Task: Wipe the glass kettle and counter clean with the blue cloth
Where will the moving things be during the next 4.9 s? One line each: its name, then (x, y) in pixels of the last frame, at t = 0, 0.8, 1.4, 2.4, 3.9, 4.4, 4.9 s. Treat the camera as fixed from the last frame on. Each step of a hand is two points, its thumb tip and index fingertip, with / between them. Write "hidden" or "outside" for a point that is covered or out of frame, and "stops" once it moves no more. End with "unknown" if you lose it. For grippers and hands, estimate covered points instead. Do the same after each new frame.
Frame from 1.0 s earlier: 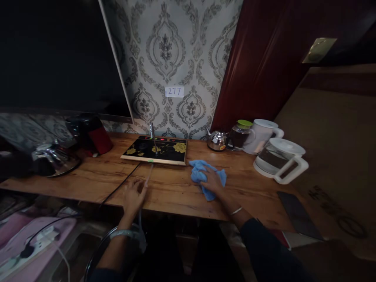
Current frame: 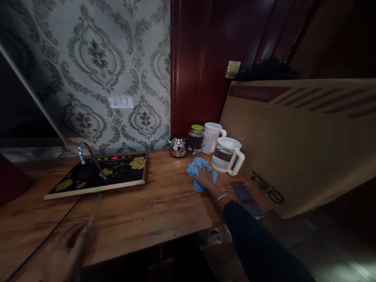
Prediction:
blue cloth: (200, 172) (168, 176) (161, 159) (163, 177) (213, 185) (222, 202) (165, 236)
right hand: (193, 177)/(195, 166) (160, 182)/(159, 171) (152, 164)/(152, 156) (151, 183)/(152, 174) (204, 188)/(205, 177) (210, 203)/(214, 190) (162, 246)/(159, 224)

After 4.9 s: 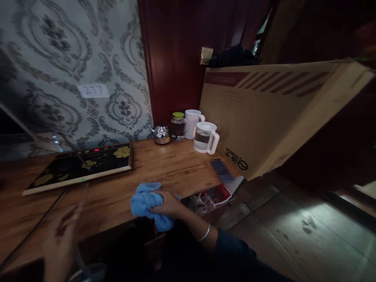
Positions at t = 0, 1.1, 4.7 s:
blue cloth: (151, 205) (147, 195) outside
left hand: (80, 211)/(79, 206) (163, 199)/(157, 183) unknown
right hand: (149, 212)/(146, 198) (174, 182)/(173, 180) (173, 184)/(172, 187)

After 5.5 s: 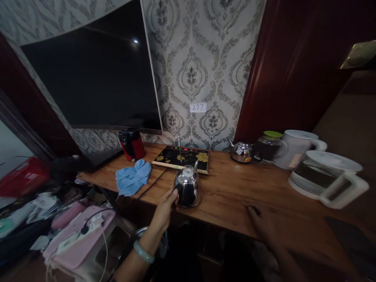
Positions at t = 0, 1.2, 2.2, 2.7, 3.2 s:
steel kettle with black handle and hinged lid: (187, 188) (193, 182) stops
left hand: (180, 190)/(178, 200) (183, 183)/(185, 189) (186, 175)/(184, 187) (184, 181)/(185, 189) (189, 186)/(191, 191)
right hand: (251, 207)/(247, 207) (230, 194)/(225, 191) (211, 199)/(206, 199) (206, 200)/(202, 190) (202, 195)/(199, 186)

